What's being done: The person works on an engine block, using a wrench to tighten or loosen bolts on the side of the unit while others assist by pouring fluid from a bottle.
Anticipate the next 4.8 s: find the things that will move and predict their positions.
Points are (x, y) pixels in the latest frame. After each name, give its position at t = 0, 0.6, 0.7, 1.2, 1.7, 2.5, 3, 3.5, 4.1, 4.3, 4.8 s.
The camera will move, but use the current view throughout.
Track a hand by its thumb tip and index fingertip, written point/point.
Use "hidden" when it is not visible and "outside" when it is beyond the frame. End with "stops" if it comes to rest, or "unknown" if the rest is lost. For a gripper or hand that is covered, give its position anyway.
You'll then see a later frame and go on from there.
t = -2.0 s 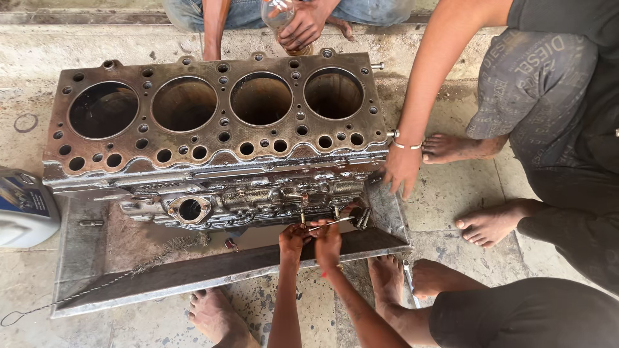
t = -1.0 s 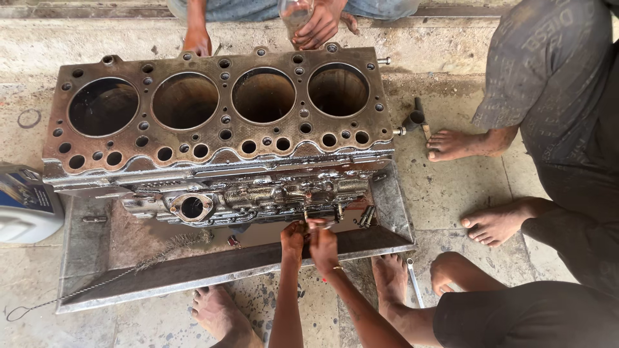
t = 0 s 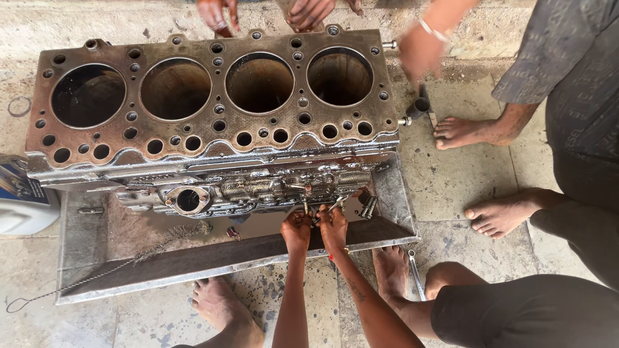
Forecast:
small steel wrench: (330, 209) (334, 210) (335, 210) (333, 211) (293, 214) (335, 214) (334, 213) (334, 212) (329, 207) (328, 205) (331, 213)
left hand: (294, 209)/(299, 208) (304, 214)/(307, 214) (305, 213)/(308, 215) (305, 212)/(307, 215) (294, 217)/(298, 214) (305, 215)/(308, 214) (298, 215)/(301, 213) (304, 217)/(305, 214) (295, 211)/(302, 212) (290, 213)/(301, 213) (302, 213)/(306, 214)
right hand: (320, 208)/(321, 214) (333, 204)/(326, 207) (331, 204)/(325, 207) (329, 206)/(324, 211) (295, 218)/(297, 217) (333, 208)/(328, 211) (315, 216)/(309, 212) (332, 207)/(325, 211) (315, 210)/(310, 212) (319, 207)/(317, 204) (327, 208)/(322, 213)

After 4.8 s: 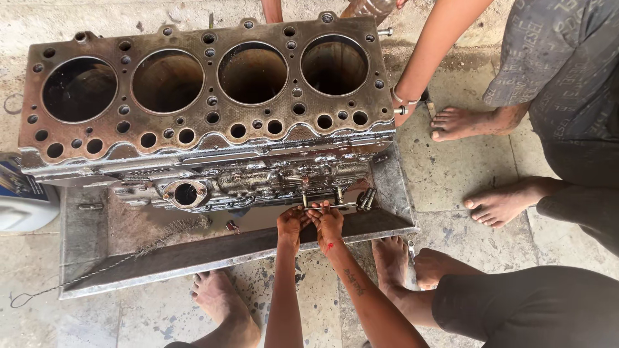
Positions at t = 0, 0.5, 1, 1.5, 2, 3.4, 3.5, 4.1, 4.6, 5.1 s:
small steel wrench: (329, 207) (300, 204) (332, 209) (332, 210) (332, 209) (325, 203) (332, 204) stops
left hand: (300, 208)/(304, 209) (299, 210)/(304, 209) (301, 212)/(302, 208) (305, 212)/(304, 209) (303, 209)/(303, 208) (294, 205)/(299, 205) (296, 205)/(300, 205) (259, 236)/(248, 237) (167, 265)/(154, 248) (200, 259)/(203, 261)
right hand: (325, 202)/(320, 207) (310, 207)/(305, 204) (333, 204)/(326, 205) (328, 205)/(324, 206) (328, 204)/(324, 205) (312, 204)/(308, 206) (328, 201)/(321, 203) (330, 201)/(324, 203) (327, 203)/(323, 205) (324, 200)/(321, 203)

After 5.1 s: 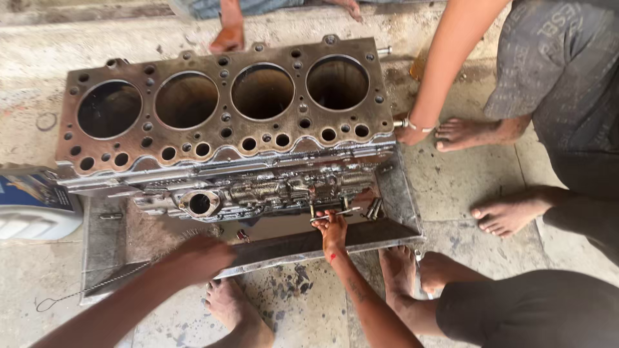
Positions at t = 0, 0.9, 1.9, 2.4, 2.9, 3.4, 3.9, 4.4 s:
left hand: (211, 263)/(214, 264) (310, 218)/(312, 216) (308, 218)/(312, 217) (300, 221)/(306, 217) (308, 220)/(310, 216) (308, 219)/(311, 215) (307, 213)/(313, 212) (310, 214)/(314, 211)
right hand: (330, 208)/(327, 211) (331, 209)/(329, 209) (328, 210)/(322, 214) (313, 218)/(309, 221) (333, 210)/(328, 212) (317, 212)/(318, 211) (324, 212)/(318, 211) (337, 209)/(330, 209)

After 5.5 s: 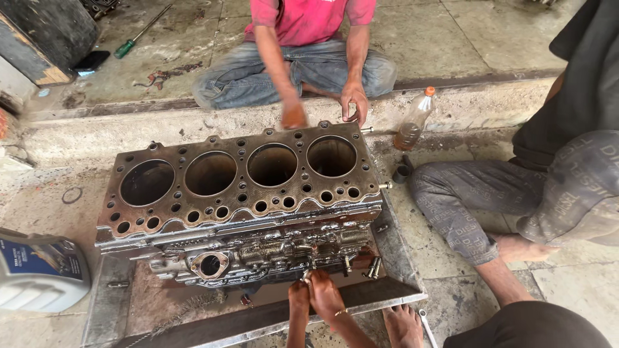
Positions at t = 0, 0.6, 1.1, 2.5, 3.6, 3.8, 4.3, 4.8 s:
small steel wrench: (308, 277) (341, 273) (337, 276) (339, 273) (337, 275) (330, 271) (339, 275) (337, 277)
right hand: (320, 274)/(315, 279) (336, 267)/(332, 272) (331, 270)/(327, 272) (334, 268)/(331, 271) (329, 270)/(323, 272) (321, 274)/(318, 272) (335, 270)/(329, 271) (331, 272)/(326, 274)

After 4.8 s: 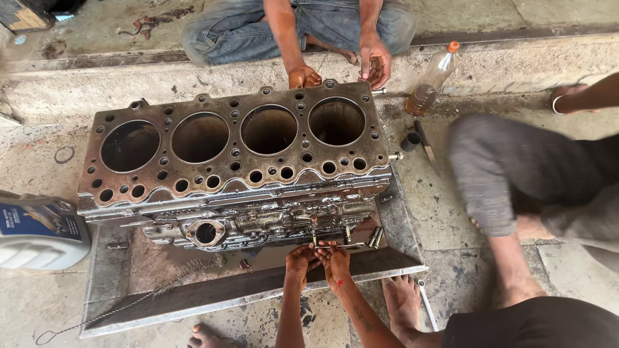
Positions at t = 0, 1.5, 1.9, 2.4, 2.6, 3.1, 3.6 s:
small steel wrench: (339, 246) (339, 245) (340, 246) (340, 247) (340, 245) (339, 245) (312, 250)
right hand: (333, 241)/(327, 243) (333, 241)/(329, 243) (310, 251)/(309, 252) (339, 244)/(334, 242) (337, 242)/(332, 243) (331, 241)/(328, 244) (314, 250)/(310, 252)

